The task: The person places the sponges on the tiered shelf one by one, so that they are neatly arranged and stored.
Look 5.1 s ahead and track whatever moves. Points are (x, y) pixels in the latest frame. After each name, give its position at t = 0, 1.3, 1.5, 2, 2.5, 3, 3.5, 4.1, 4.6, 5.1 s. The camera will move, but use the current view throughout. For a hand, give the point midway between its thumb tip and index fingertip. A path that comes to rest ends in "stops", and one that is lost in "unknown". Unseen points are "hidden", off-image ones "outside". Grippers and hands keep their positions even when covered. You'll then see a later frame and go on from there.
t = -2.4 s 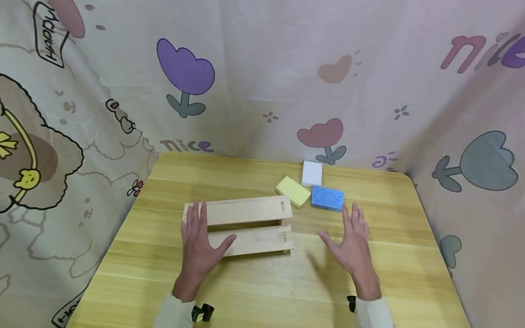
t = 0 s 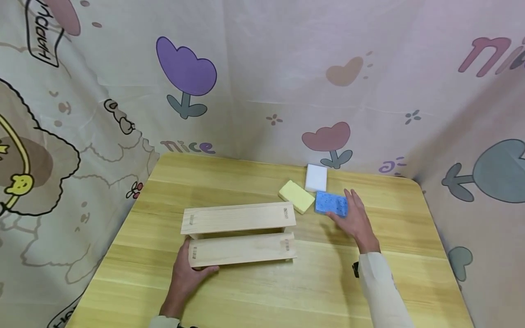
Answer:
blue sponge: (331, 203) (331, 203) (331, 203) (331, 203) (330, 203) (331, 201) (332, 198) (321, 191) (303, 187) (280, 187)

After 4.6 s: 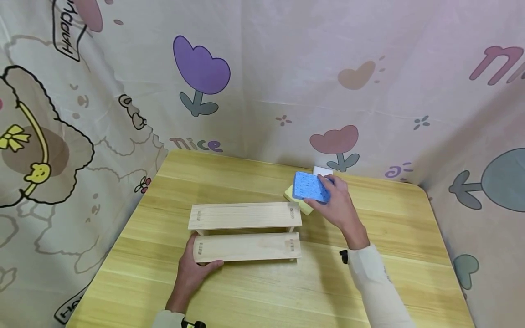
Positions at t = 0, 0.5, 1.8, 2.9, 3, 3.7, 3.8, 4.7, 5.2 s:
blue sponge: (311, 187) (288, 186) (237, 202) (221, 210) stops
right hand: (309, 189) (285, 188) (228, 205) (214, 212) (213, 212) (213, 213) (213, 214) (216, 215) (235, 199)

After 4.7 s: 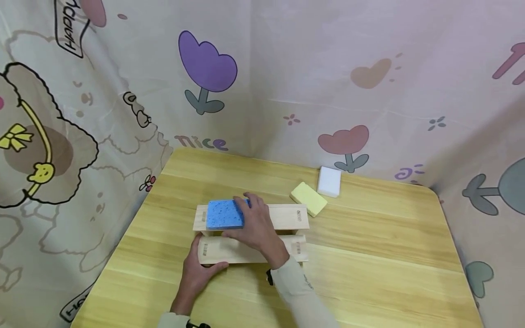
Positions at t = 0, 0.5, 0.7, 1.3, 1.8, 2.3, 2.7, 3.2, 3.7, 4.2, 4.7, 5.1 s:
right hand: (222, 217) (241, 201) (253, 195) (286, 183) (306, 185) (311, 195) (310, 200) (308, 202) (306, 203) (306, 204) (307, 204) (310, 205)

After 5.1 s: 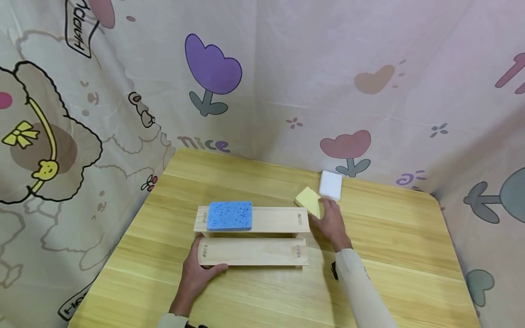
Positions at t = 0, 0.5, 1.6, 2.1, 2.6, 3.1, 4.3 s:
yellow sponge: (311, 202) (314, 198) (309, 190) (299, 193) (287, 202) (279, 208) (274, 217)
right hand: (311, 209) (314, 204) (310, 195) (301, 198) (289, 207) (281, 215) (274, 222)

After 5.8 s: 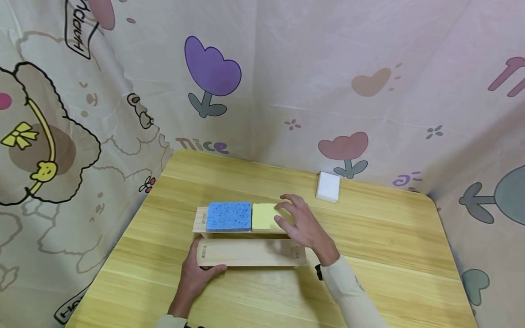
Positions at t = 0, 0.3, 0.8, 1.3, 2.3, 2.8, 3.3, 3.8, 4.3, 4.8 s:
right hand: (270, 215) (272, 211) (291, 199) (311, 183) (329, 178) (327, 177) (324, 185) (324, 187) stops

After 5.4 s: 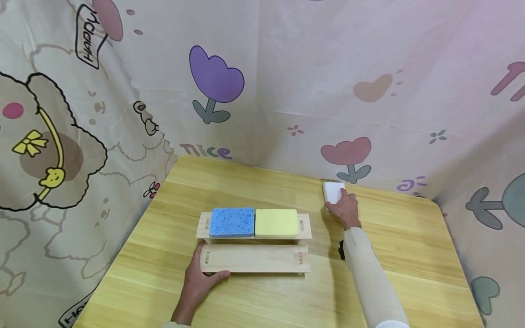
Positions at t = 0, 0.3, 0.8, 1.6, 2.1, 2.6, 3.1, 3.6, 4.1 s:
white sponge: (335, 193) (337, 190) (333, 183) (311, 177) (288, 185) (261, 202) (241, 223) (228, 244) (224, 260)
right hand: (332, 197) (336, 194) (333, 186) (312, 181) (287, 190) (260, 206) (241, 228) (229, 250) (224, 266)

